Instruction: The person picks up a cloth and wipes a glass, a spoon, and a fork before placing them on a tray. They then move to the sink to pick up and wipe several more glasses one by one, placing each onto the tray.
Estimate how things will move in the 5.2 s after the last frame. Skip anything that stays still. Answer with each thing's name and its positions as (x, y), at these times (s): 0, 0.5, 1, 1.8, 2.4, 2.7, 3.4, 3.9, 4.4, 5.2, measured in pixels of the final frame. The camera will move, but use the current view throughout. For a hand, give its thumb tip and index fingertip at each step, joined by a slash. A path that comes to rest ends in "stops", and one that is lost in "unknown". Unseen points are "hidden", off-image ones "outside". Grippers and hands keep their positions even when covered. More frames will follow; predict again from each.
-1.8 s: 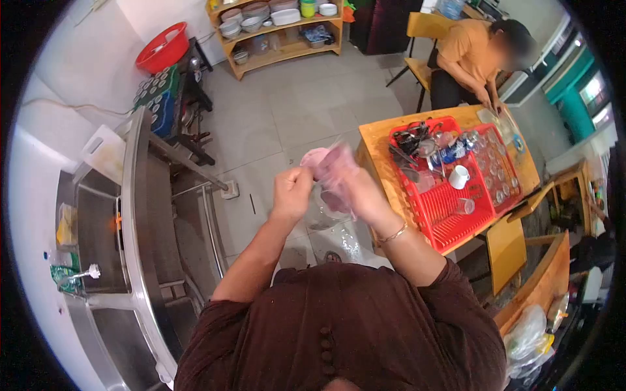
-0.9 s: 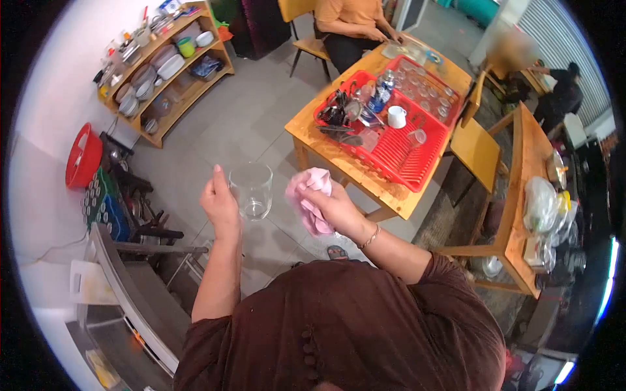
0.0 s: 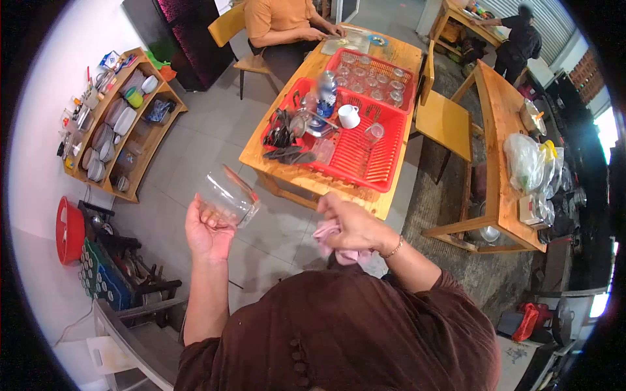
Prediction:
pink cloth: (337, 242) (373, 155) (396, 136) (403, 131) (430, 109) (423, 116) (424, 88) (400, 76) (390, 80) (388, 82)
wide clear glass mug: (230, 195) (329, 117) (368, 105) (379, 106) (417, 79) (407, 89) (417, 60) (385, 53) (379, 59) (375, 66)
left hand: (194, 192)/(198, 218) (289, 114)/(295, 131) (352, 111)/(356, 119) (361, 117)/(365, 121) (301, 114)/(304, 116) (292, 123)/(294, 125) (293, 120)/(293, 121) (254, 150)/(256, 153) (253, 158)/(255, 161) (265, 164)/(267, 167)
right hand: (331, 232)/(325, 207) (373, 147)/(338, 122) (388, 106)/(368, 113) (397, 110)/(374, 105) (422, 92)/(424, 79) (411, 100)/(414, 88) (419, 69)/(427, 58) (387, 59)/(394, 49) (379, 60)/(384, 59) (379, 67)/(384, 63)

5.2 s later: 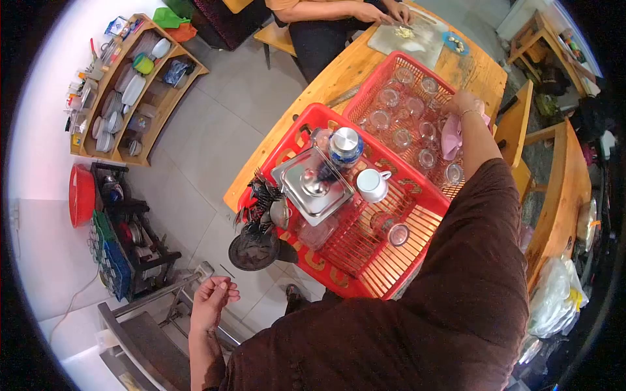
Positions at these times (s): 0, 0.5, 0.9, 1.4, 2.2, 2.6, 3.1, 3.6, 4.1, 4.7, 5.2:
pink cloth: (453, 135) (478, 109) (480, 114) (478, 109) (480, 117) (474, 114) (473, 128) (540, 155) (192, 353) (173, 371) (153, 349)
left hand: (223, 279)/(228, 278) (232, 279)/(236, 277) (239, 279)/(243, 277) (242, 277)/(245, 275) (252, 275)/(255, 273) (258, 270)/(261, 270) (242, 274)/(243, 273) (223, 289)/(225, 286) (183, 338)/(190, 333) (165, 371)/(167, 362) outside
right hand: (447, 108)/(457, 99) (451, 89)/(455, 88) (451, 96)/(454, 97) (451, 93)/(452, 93) (451, 104)/(451, 101) (444, 100)/(445, 99) (481, 103)/(485, 94) (536, 147)/(523, 120) (175, 333)/(178, 331) (170, 372)/(170, 363) (136, 345)/(139, 337)

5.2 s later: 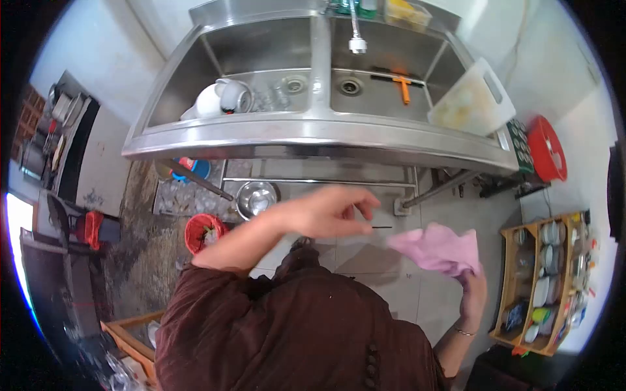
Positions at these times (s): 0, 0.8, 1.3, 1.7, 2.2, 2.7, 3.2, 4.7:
pink cloth: (440, 250) (455, 234) (421, 208) (414, 208) (415, 204) (362, 111) (425, 69) (298, 36)
tall clear glass mug: (280, 95) (280, 95) (280, 95) (281, 88) (276, 67) (269, 23) (271, 9) (273, 16)
left hand: (364, 229)/(377, 203) (279, 83)/(284, 72) (291, 98)/(297, 90) (283, 96)/(282, 93) (287, 70)/(286, 63) (269, 11)/(274, 15) outside (284, 16)/(276, 9)
right hand: (466, 265)/(462, 254) (491, 242)/(486, 222) (468, 220)/(463, 206) (455, 217)/(452, 205) (453, 207)/(451, 195) (343, 124)/(344, 97) (450, 53)/(446, 50) (318, 13)/(312, 18)

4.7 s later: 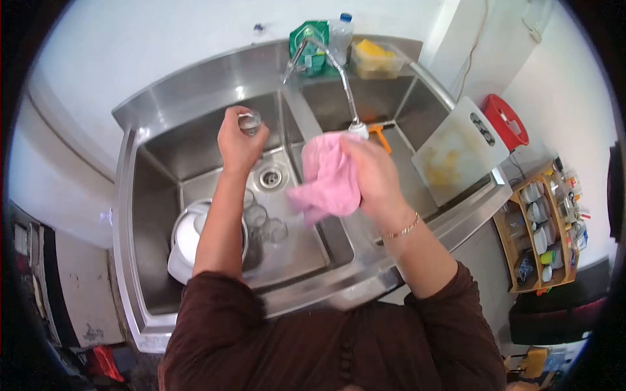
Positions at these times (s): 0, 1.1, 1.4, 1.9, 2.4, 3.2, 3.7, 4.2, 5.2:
pink cloth: (328, 178) (334, 150) (337, 157) (358, 182) (351, 144) (332, 149) (409, 148) (365, 164) (472, 164)
tall clear glass mug: (249, 124) (296, 132) (312, 138) (364, 142) (344, 136) (321, 130) (372, 156) (386, 201) (390, 157)
left hand: (263, 119)/(248, 108) (293, 108)/(287, 108) (304, 110)/(308, 112) (353, 123)/(372, 140) (329, 123)/(334, 121) (318, 125)/(335, 133) (349, 119)/(376, 141) (383, 198)/(389, 169) (349, 146)/(381, 155)
right hand: (347, 136)/(334, 141) (301, 169)/(302, 157) (309, 174)/(309, 169) (377, 115)/(371, 118) (341, 137)/(350, 116) (327, 161)/(337, 142) (392, 136)/(390, 116) (368, 166)/(374, 151) (482, 137)/(468, 121)

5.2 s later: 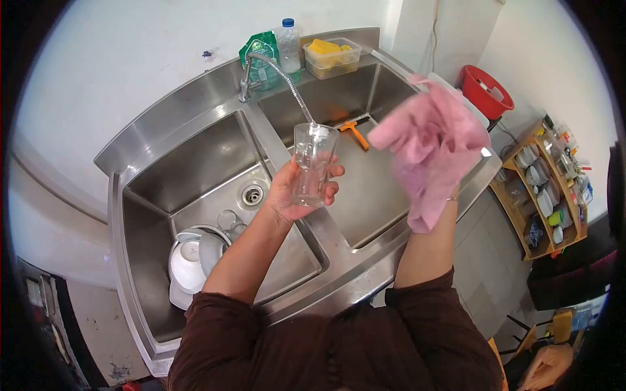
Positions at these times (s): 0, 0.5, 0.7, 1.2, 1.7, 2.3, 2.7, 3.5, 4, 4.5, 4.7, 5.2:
pink cloth: (430, 147) (336, 167) (346, 166) (342, 159) (371, 222) (532, 275) (516, 307) (497, 350) (480, 352) (459, 368) (463, 371) (506, 366)
tall clear glass mug: (313, 164) (320, 189) (321, 174) (314, 165) (373, 203) (423, 222) (456, 297) (488, 350) (490, 337) (467, 348) (467, 351) (498, 356)
left hand: (295, 156)/(334, 157) (330, 170)/(341, 158) (354, 185)/(344, 150) (345, 179)/(328, 150) (387, 211)/(377, 178) (433, 252)/(424, 213) (487, 306)/(482, 290) (490, 363)/(493, 344) (501, 348)/(495, 343) (480, 355)/(469, 356) (480, 360)/(472, 359) (513, 359)/(508, 357)
right hand: (435, 113)/(417, 98) (353, 122)/(342, 121) (331, 143)/(332, 128) (348, 129)/(332, 122) (366, 169)/(347, 169) (535, 256)/(530, 223) (500, 299)/(517, 285) (501, 341)/(503, 334) (486, 343)/(483, 342) (472, 364)/(460, 365) (465, 377)/(457, 374) (500, 390)/(497, 380)

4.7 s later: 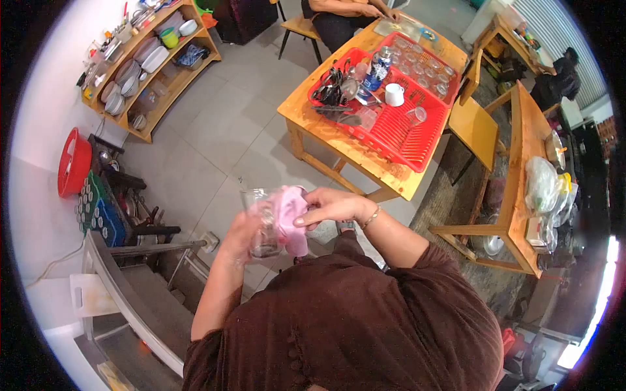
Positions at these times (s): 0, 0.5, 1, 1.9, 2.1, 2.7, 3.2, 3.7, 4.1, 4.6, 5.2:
pink cloth: (291, 219) (272, 141) (329, 106) (284, 188) (284, 199) (294, 202) (295, 205) (296, 193) (294, 199) (299, 186) (238, 288)
tall clear glass mug: (262, 223) (259, 165) (365, 127) (428, 96) (427, 99) (419, 99) stops
left hand: (263, 211)/(274, 207) (246, 154)/(258, 142) (348, 145)/(325, 128) (275, 188)/(275, 195) (272, 196)/(273, 202) (282, 199)/(282, 206) (283, 201)/(284, 208) (286, 190)/(286, 196) (283, 197)/(284, 203) (274, 189)/(274, 186) (234, 291)/(222, 283)
right hand: (299, 218)/(301, 219) (317, 141)/(294, 162) (400, 105)/(377, 97) (437, 86)/(434, 90) (435, 92)/(433, 95) (422, 87)/(430, 97) (422, 90)/(428, 102) (412, 119)/(417, 104) (414, 120)/(420, 103) (350, 142)/(344, 131) (259, 222)/(247, 213)

